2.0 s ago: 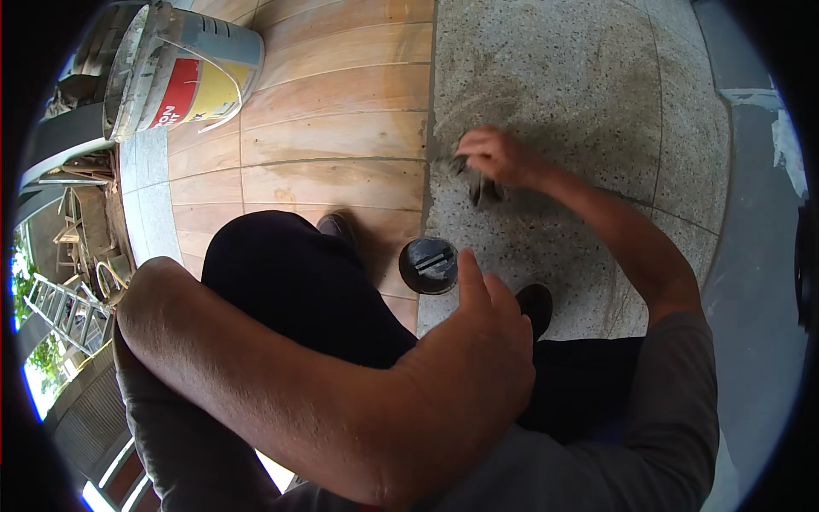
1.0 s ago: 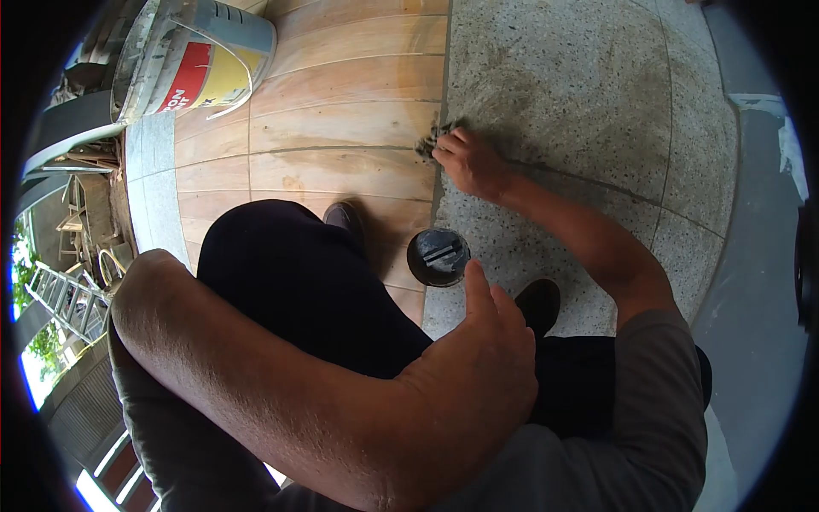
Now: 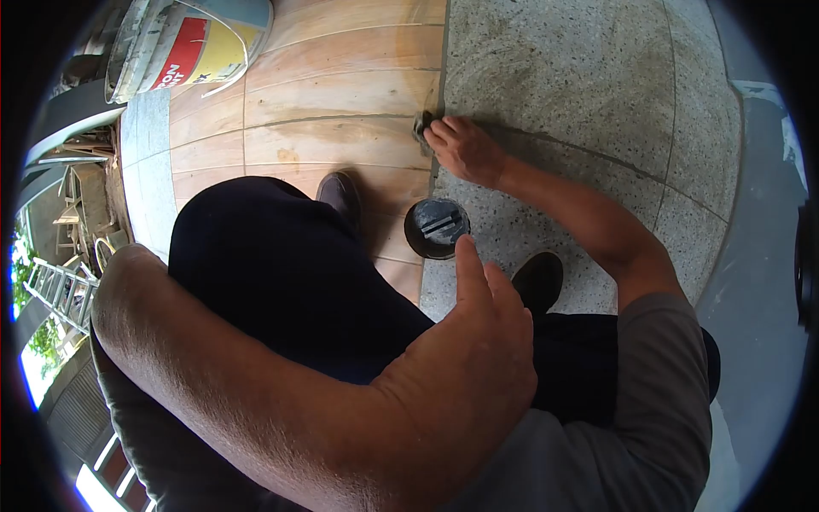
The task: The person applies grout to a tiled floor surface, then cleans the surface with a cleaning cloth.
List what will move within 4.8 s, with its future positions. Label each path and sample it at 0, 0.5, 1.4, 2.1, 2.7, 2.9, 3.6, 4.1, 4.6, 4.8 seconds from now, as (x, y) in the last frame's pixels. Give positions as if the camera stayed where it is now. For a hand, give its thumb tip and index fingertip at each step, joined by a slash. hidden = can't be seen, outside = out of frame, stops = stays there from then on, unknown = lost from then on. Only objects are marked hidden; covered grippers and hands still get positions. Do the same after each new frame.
dirty gray cleaning cloth: (425, 129) (456, 127) (438, 158) (420, 179) (470, 117) (439, 190) (624, 58) (531, 168) (529, 130) (563, 126)
left hand: (476, 378)/(481, 322) (485, 380)/(487, 331) (481, 387)/(486, 333) (476, 386)/(481, 335) (457, 401)/(486, 355) (460, 397)/(490, 351) (488, 377)/(517, 325) (507, 339)/(547, 268) (538, 332)/(572, 266) (544, 329)/(577, 268)
right hand: (442, 155)/(429, 134) (465, 155)/(460, 138) (453, 187)/(440, 165) (433, 205)/(422, 188) (479, 142)/(469, 125) (456, 207)/(445, 196) (614, 47)/(607, 31) (539, 184)/(534, 167) (526, 155)/(524, 147) (561, 149)/(563, 133)

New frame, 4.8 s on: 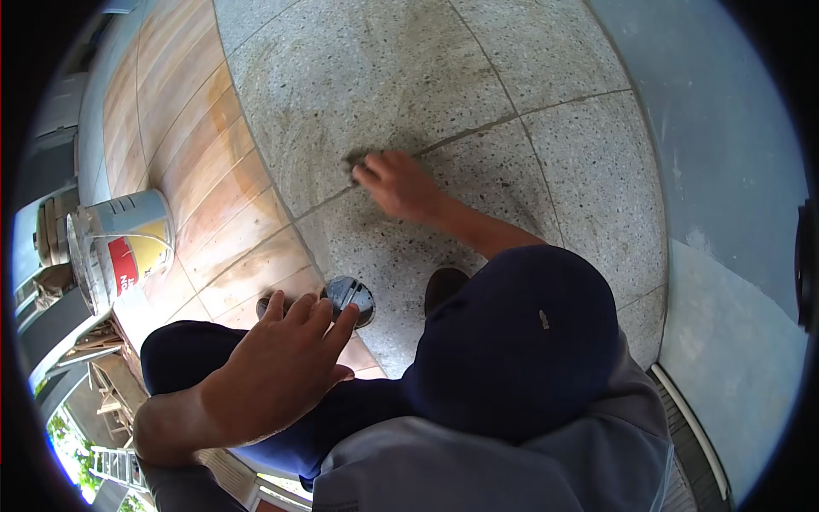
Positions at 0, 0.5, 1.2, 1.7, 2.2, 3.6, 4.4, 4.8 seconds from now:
dirty gray cleaning cloth: (358, 164) (575, 135) (382, 159) (323, 67) (460, 209) (519, 102) (507, 72) (539, 97)
left hand: (345, 374)/(349, 311) (344, 378)/(349, 310) (339, 384)/(339, 310) (302, 396)/(294, 316) (315, 398)/(315, 314) (344, 290)/(333, 220) (343, 317)/(330, 242) (336, 327)/(326, 251)
right hand: (372, 183)/(361, 170) (578, 150)/(584, 135) (391, 163)/(381, 148) (325, 83)/(319, 79) (462, 202)/(444, 191) (519, 108)/(508, 119) (500, 95)/(498, 75) (548, 104)/(544, 85)

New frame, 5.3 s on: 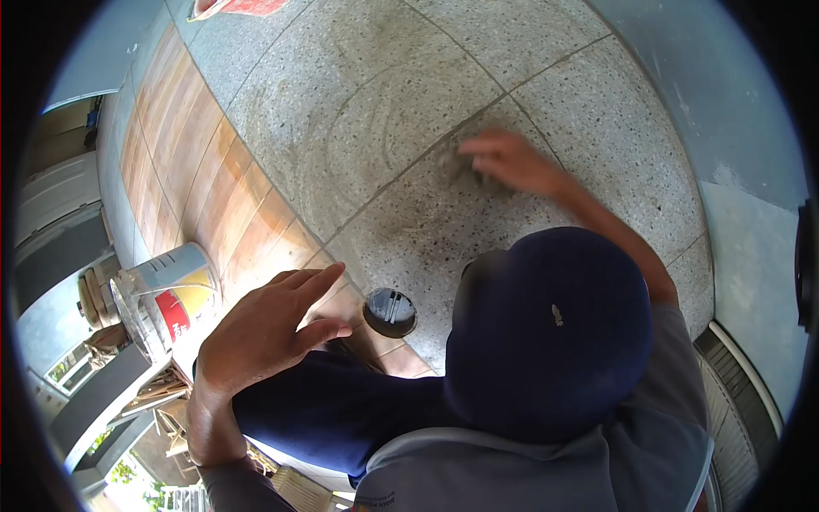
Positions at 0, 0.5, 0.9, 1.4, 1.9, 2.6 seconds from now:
dirty gray cleaning cloth: (471, 166) (416, 173) (495, 69) (428, 167) (364, 193) (327, 213)
left hand: (349, 335)/(336, 263) (343, 336)/(330, 265) (346, 342)/(330, 269) (334, 345)/(324, 280) (324, 356)/(316, 286) (279, 409)/(284, 361)
right hand: (477, 165)/(456, 157) (441, 190)/(421, 179) (492, 93)/(489, 72) (434, 153)/(423, 132) (383, 223)/(363, 217) (349, 234)/(335, 236)

